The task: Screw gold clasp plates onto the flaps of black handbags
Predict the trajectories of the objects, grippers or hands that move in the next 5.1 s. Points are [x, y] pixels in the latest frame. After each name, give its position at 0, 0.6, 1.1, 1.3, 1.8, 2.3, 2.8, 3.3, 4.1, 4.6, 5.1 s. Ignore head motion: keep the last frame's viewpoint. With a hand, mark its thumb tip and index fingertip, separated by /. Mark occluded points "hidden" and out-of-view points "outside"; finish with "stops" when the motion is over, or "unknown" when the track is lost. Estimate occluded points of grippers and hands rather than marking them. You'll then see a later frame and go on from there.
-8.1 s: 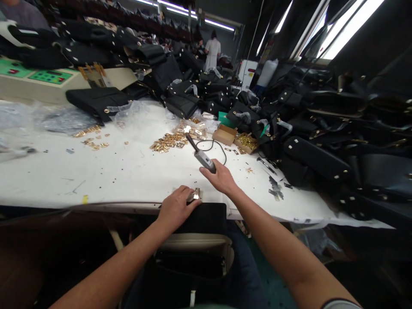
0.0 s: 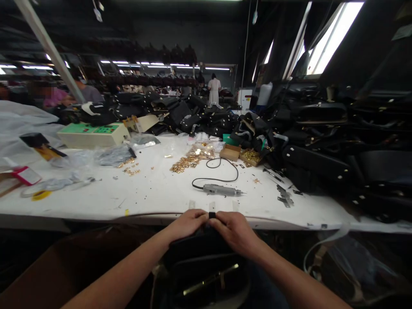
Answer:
black handbag: [205, 262] [209, 244] [210, 245] [213, 244] [209, 263] [215, 253] [211, 227] [211, 220] [206, 235] [203, 246] [203, 245]
gold clasp plate: hidden hidden hidden hidden hidden hidden hidden [193, 166] [205, 177] [222, 203] [209, 204]
left hand: [209, 215]/[209, 222] [206, 215]/[208, 213] [212, 217]/[212, 215] [212, 218]/[215, 214] [213, 234]/[210, 241] [215, 222]/[211, 228] [202, 210]/[204, 207] [200, 214]/[200, 213] [202, 206]/[201, 207] [204, 204]/[204, 204] [204, 202]/[204, 203]
right hand: [212, 222]/[218, 232] [213, 203]/[210, 201] [217, 214]/[214, 211] [217, 212]/[214, 211] [250, 217]/[246, 217] [221, 195]/[219, 187] [218, 184]/[218, 180] [191, 168]/[193, 165] [206, 175]/[207, 177] [225, 203]/[224, 204] [209, 199]/[207, 200]

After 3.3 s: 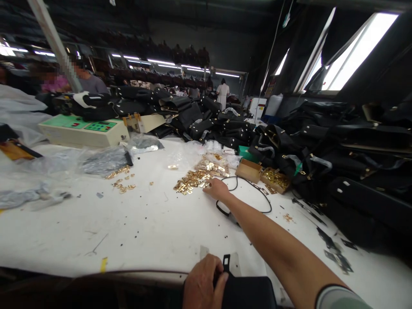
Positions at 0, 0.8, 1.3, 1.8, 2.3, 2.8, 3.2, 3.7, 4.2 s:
black handbag: [239, 294] outside outside outside outside outside outside outside outside
gold clasp plate: [207, 186] [233, 217] [253, 259] [239, 268] [234, 259] [232, 259] stops
left hand: [220, 276]/[219, 275] [226, 267]/[223, 266] [230, 264]/[226, 260] [230, 262]/[228, 260] [229, 261]/[229, 255] [229, 260]/[228, 256] [227, 257]/[228, 257] [230, 261]/[228, 262] [230, 263]/[228, 263]
right hand: [204, 190]/[206, 185] [235, 216]/[233, 216] [257, 260]/[255, 260] [239, 259]/[235, 258] [236, 261]/[229, 258] [235, 258]/[229, 260] [234, 255]/[227, 258] [235, 262]/[227, 253] [238, 268]/[227, 253]

